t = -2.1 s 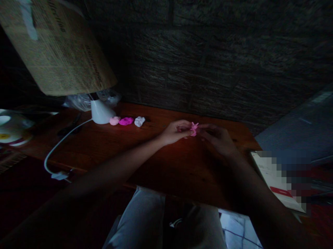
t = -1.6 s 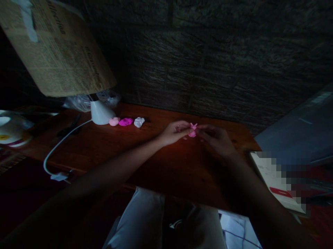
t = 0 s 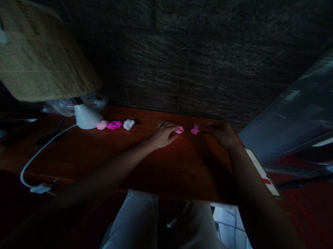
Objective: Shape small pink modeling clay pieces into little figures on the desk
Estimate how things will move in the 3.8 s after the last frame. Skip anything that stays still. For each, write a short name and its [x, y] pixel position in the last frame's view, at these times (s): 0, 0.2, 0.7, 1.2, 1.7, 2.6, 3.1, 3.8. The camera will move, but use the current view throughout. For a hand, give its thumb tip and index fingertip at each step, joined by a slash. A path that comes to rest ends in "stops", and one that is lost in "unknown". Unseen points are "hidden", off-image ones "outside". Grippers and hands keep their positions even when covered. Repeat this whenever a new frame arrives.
small pink clay bowl: [180, 130] [178, 130] [178, 127] [180, 129] [180, 129] [189, 133] stops
left hand: [178, 135]/[182, 132] [175, 134]/[178, 134] [177, 132]/[180, 130] [178, 134]/[182, 130] [176, 130]/[180, 129] [173, 134]/[173, 129] [170, 130]/[172, 129] [173, 132]/[174, 128]
right hand: [201, 127]/[201, 129] [172, 156]/[176, 160] [175, 134]/[177, 141] [179, 131]/[178, 139] [180, 133]/[181, 129] [197, 129]/[195, 130] [213, 121]/[209, 125] [194, 131]/[195, 130]

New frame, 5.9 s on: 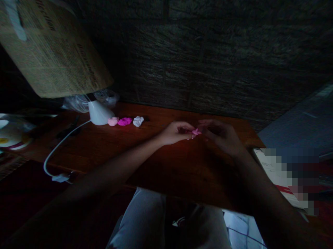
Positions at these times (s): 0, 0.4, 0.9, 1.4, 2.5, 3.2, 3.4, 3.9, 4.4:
left hand: [196, 138]/[196, 133] [197, 137]/[198, 131] [194, 137]/[196, 131] [193, 137]/[196, 134] [194, 130]/[194, 125] stops
right hand: [199, 129]/[196, 124] [197, 131]/[194, 128] stops

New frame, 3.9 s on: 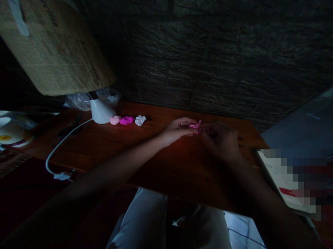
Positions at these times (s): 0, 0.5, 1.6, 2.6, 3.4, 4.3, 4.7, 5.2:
left hand: [198, 132]/[198, 125] [197, 132]/[198, 125] [197, 133]/[198, 122] [198, 132]/[198, 123] [196, 127]/[195, 119] [198, 124]/[196, 122] stops
right hand: [201, 129]/[197, 130] [200, 129]/[197, 130] [201, 129]/[198, 129] [200, 129]/[197, 129] [199, 126]/[201, 122] stops

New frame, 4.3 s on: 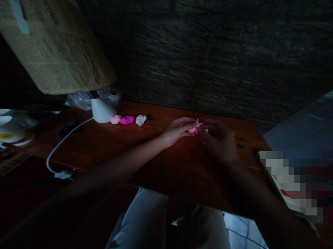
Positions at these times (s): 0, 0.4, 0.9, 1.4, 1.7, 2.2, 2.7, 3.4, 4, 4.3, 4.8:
right hand: [196, 129]/[200, 122] [197, 129]/[201, 121] [197, 128]/[201, 121] [197, 129]/[200, 122] [198, 128]/[201, 121] [200, 128]/[200, 127] [201, 129]/[199, 129] [202, 130]/[199, 130] [200, 130]/[199, 130] [200, 129]/[199, 130] [201, 129]/[197, 128]

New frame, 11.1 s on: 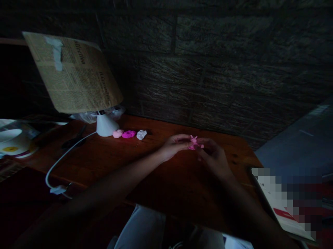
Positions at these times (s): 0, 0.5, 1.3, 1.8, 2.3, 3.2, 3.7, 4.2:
pink clay figure with ears: [194, 143] [196, 144] [209, 139] [210, 145] [211, 148] stops
left hand: [194, 145]/[193, 138] [194, 146]/[194, 138] [187, 136]/[186, 136] [189, 144]/[190, 144] [187, 142]/[189, 142] [182, 139]/[184, 136] [177, 148]/[179, 140] [183, 149]/[186, 141]
right hand: [194, 146]/[195, 142] [192, 149]/[193, 144] [207, 142]/[207, 141] [210, 147]/[210, 149] [218, 144]/[218, 141] [204, 153]/[197, 149] [200, 150]/[194, 147] [188, 149]/[184, 149]

